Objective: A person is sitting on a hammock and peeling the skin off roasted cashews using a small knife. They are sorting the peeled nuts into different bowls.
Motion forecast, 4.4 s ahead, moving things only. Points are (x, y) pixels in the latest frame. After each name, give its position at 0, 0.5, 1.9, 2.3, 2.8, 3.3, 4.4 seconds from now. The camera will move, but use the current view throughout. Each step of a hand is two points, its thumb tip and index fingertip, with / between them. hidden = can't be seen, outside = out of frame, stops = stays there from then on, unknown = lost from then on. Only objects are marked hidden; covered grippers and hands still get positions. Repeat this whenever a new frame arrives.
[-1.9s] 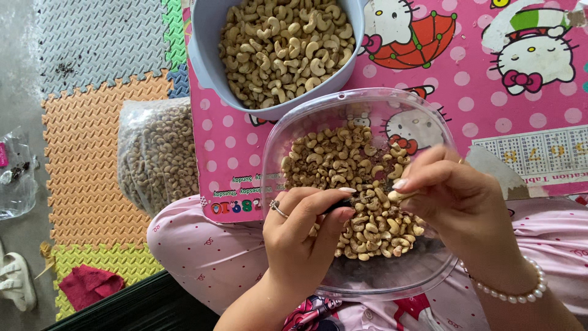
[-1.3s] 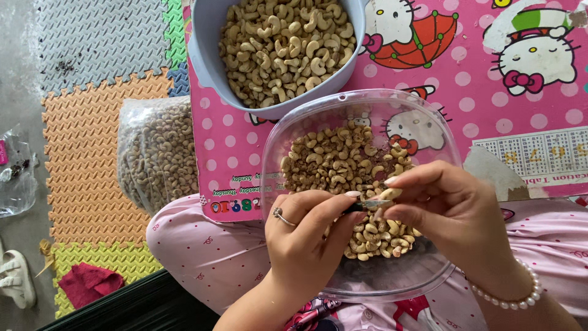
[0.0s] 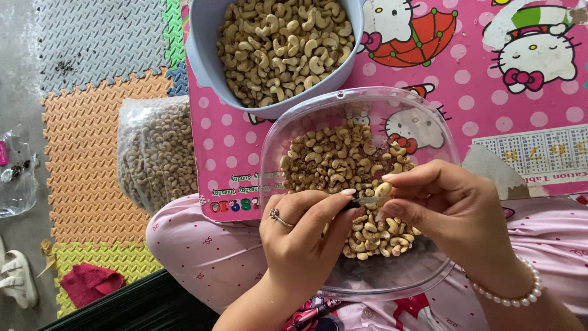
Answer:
small black-handled knife: (357, 202) (358, 205) (358, 205) (347, 196) (362, 208) (346, 195) (305, 194)
left hand: (355, 205)/(346, 198) (356, 209)/(347, 201) (355, 210)/(346, 200) (344, 200)/(337, 193) (358, 212)/(351, 202) (343, 201)/(335, 191) (307, 199)/(305, 186)
right hand: (389, 211)/(392, 184) (392, 208)/(397, 185) (386, 214)/(390, 193) (390, 211)/(394, 189) (396, 204)/(385, 176) (393, 209)/(386, 182) (367, 212)/(357, 202)

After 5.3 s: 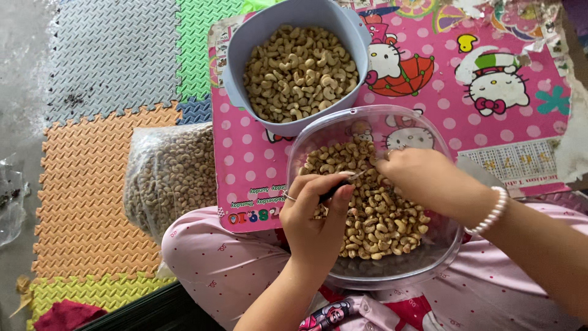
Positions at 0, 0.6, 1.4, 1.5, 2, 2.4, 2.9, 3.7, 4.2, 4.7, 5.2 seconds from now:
small black-handled knife: (343, 183) (373, 190) (374, 181) (369, 176) (377, 183) (376, 180) (378, 181) (374, 180) (378, 183) (376, 180) (374, 180)
left hand: (346, 185)/(345, 177) (375, 193)/(365, 187) (374, 184)/(363, 180) (368, 180)/(358, 175) (378, 187)/(366, 180) (378, 184)/(364, 180) (380, 185)/(365, 178) (378, 185)/(362, 181) (383, 188)/(367, 185) (382, 186)/(364, 181) (382, 187)/(364, 180)
right hand: (401, 178)/(391, 174) (394, 188)/(405, 174) (395, 194)/(411, 183) (394, 198)/(410, 187) (395, 192)/(412, 184) (393, 191)/(409, 183) (393, 188)/(409, 181) (392, 180)/(413, 182) (394, 182)/(421, 188) (392, 181)/(416, 185) (393, 180)/(413, 185)

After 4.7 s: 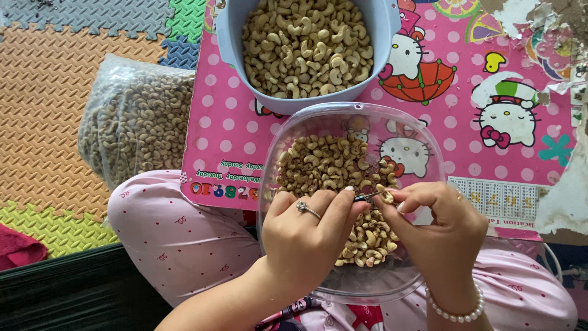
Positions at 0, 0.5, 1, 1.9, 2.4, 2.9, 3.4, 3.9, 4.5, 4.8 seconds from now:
left hand: (368, 206)/(349, 194) (368, 207)/(349, 193) (367, 205)/(351, 197) (368, 205)/(351, 193) (367, 203)/(353, 196) (366, 205)/(353, 199) (362, 207)/(354, 207) (367, 206)/(350, 194) stops

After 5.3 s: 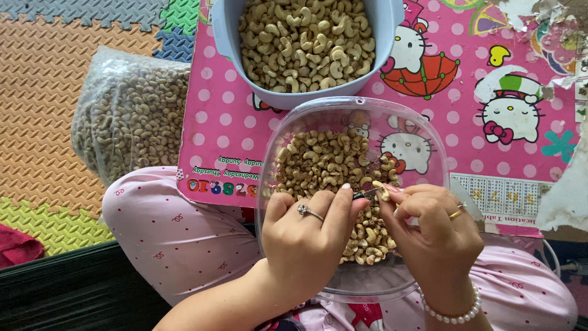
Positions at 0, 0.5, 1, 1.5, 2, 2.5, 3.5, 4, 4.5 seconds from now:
small black-handled knife: (361, 194) (363, 195) (363, 195) (363, 196) (367, 199) (358, 194) (346, 191) (334, 189) (296, 194)
cashew nut: (381, 190) (384, 191) (386, 191) (387, 192) (388, 194) (395, 202) (399, 193) (401, 222) hidden
left hand: (368, 204)/(349, 191) (368, 201)/(350, 194) (364, 201)/(351, 195) (367, 203)/(352, 192) (364, 204)/(353, 203) (355, 199)/(349, 193) (346, 196)/(343, 192) (334, 195)/(332, 190) (291, 200)/(297, 191)
right hand: (382, 195)/(400, 217) (381, 194)/(405, 214) (383, 195)/(406, 214) (383, 196)/(408, 214) (383, 197)/(410, 217) (393, 206)/(422, 230) (404, 204)/(407, 187) (399, 230)/(398, 212) (366, 124)/(371, 97)

